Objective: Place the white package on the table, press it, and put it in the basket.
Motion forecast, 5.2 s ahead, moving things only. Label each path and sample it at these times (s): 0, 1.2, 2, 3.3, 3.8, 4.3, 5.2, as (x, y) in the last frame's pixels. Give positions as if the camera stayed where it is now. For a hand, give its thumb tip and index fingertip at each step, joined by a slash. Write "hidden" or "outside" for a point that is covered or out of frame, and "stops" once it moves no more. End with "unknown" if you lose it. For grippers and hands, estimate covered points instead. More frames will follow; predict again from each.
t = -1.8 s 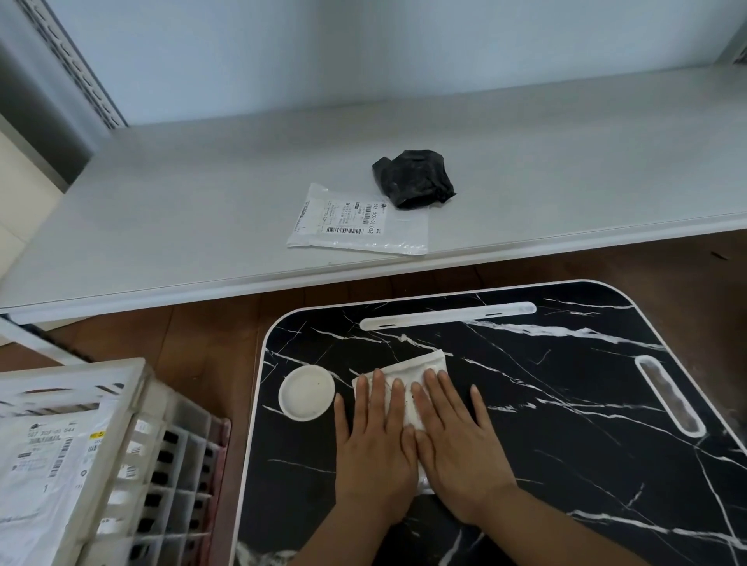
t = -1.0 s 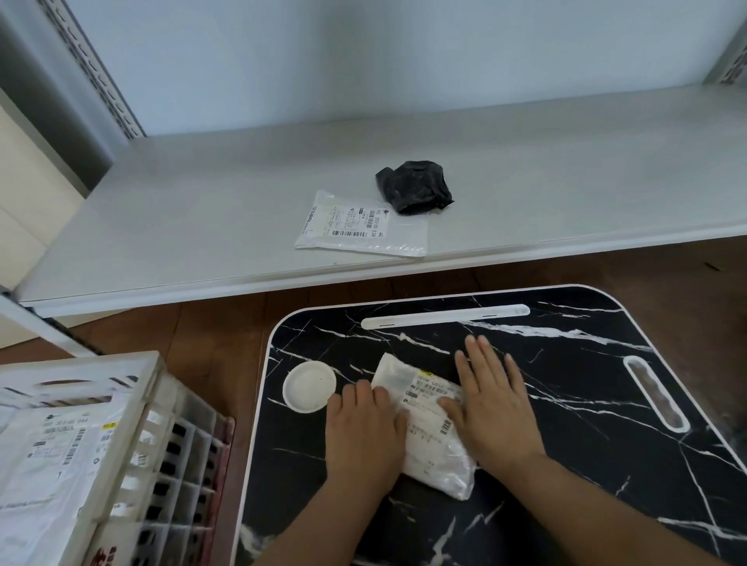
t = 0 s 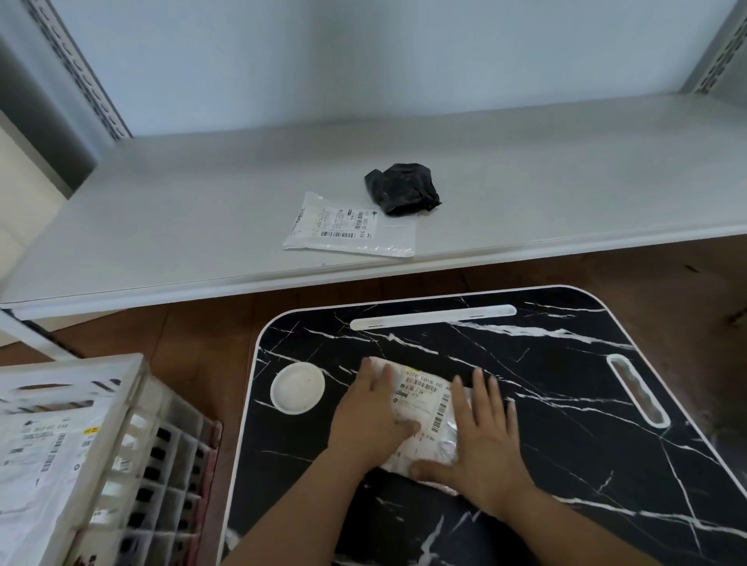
white plastic package with barcode label: (417, 420) (46, 401) (48, 452) hidden (18, 445) stops
flat white mailer with barcode label: (350, 229) (350, 229) hidden (355, 236) (383, 309) (401, 406) (397, 405)
left hand: (417, 415)/(388, 357) outside (26, 453)/(5, 428) (327, 226)/(284, 210) (322, 309)/(324, 300) (360, 405)/(339, 371) (391, 396)/(379, 358)
right hand: (406, 465)/(462, 369) outside outside/(26, 452) (418, 239)/(424, 228) (434, 277)/(455, 271) (448, 401)/(454, 368) (391, 402)/(401, 361)

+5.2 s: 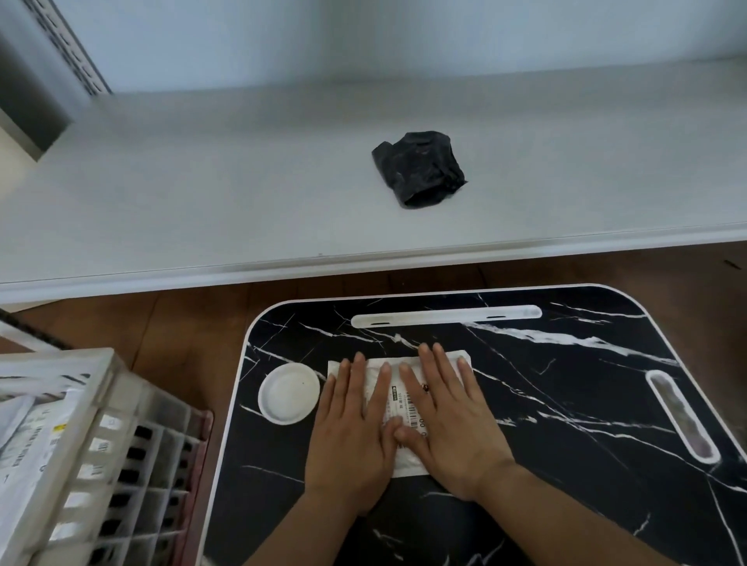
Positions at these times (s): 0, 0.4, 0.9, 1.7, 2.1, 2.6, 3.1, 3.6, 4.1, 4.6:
flat white mailer with barcode label: (400, 411) (398, 412) (398, 411) (401, 413) (401, 412) (395, 443) (218, 466) outside outside outside
left hand: (394, 411)/(381, 364) (392, 412)/(382, 371) (393, 414)/(381, 380) (406, 437)/(386, 362) (400, 448)/(381, 361) (370, 477)/(345, 370) (224, 406)/(230, 398) outside outside outside
right hand: (394, 417)/(407, 367) (394, 410)/(407, 373) (394, 414)/(408, 373) (416, 451)/(417, 360) (437, 441)/(437, 360) (436, 434)/(476, 394) (325, 346)/(341, 336) outside outside outside

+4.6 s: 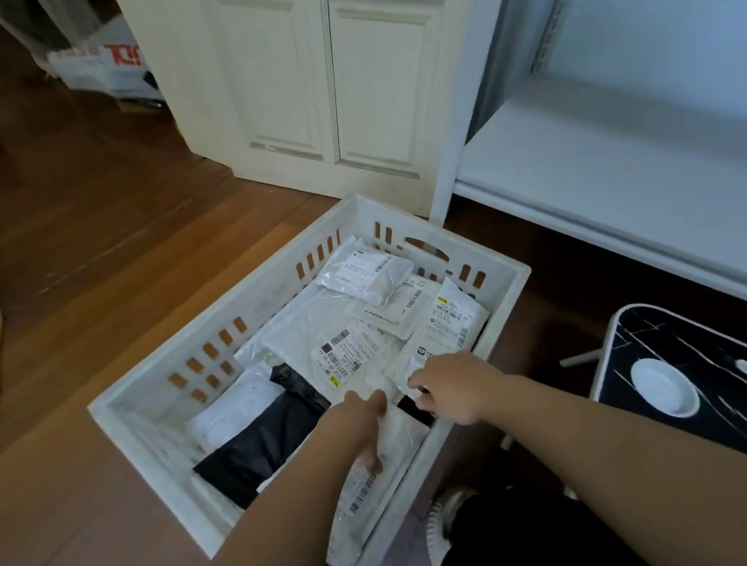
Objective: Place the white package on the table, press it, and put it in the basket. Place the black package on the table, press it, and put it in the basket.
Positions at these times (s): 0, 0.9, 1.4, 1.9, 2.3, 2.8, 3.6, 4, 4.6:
black package with white label: outside outside outside outside outside (731, 484) (708, 494) (708, 494) (714, 491)
left hand: (377, 477)/(380, 410) outside outside outside outside outside outside/(730, 448) outside/(732, 454) outside/(744, 438)
right hand: (414, 391)/(407, 379) outside outside outside outside outside outside outside outside

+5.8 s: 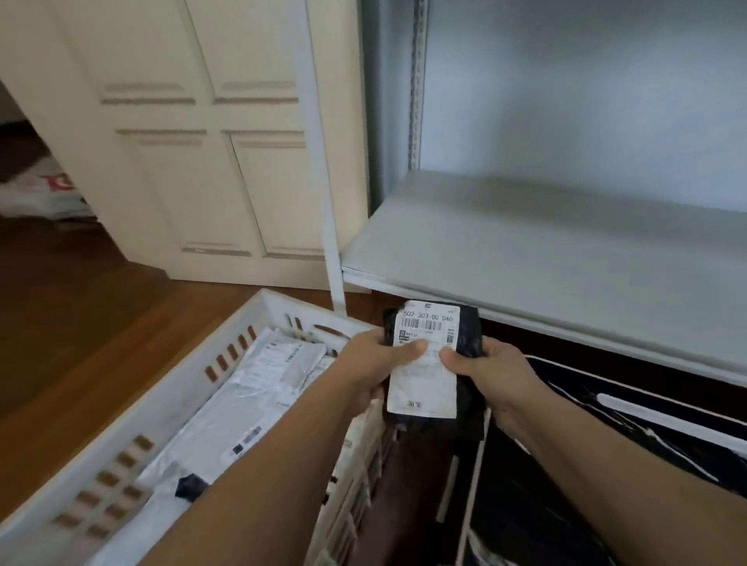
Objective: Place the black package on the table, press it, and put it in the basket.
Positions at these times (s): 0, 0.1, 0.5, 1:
black package with white label: (432, 364) (383, 360) (267, 385) (238, 418)
left hand: (427, 350)/(421, 341) (380, 345)/(378, 335) (263, 386)/(261, 384) (229, 423)/(219, 432)
right hand: (435, 355)/(437, 342) (388, 352)/(389, 338) (295, 373)/(315, 364) (298, 439)/(289, 406)

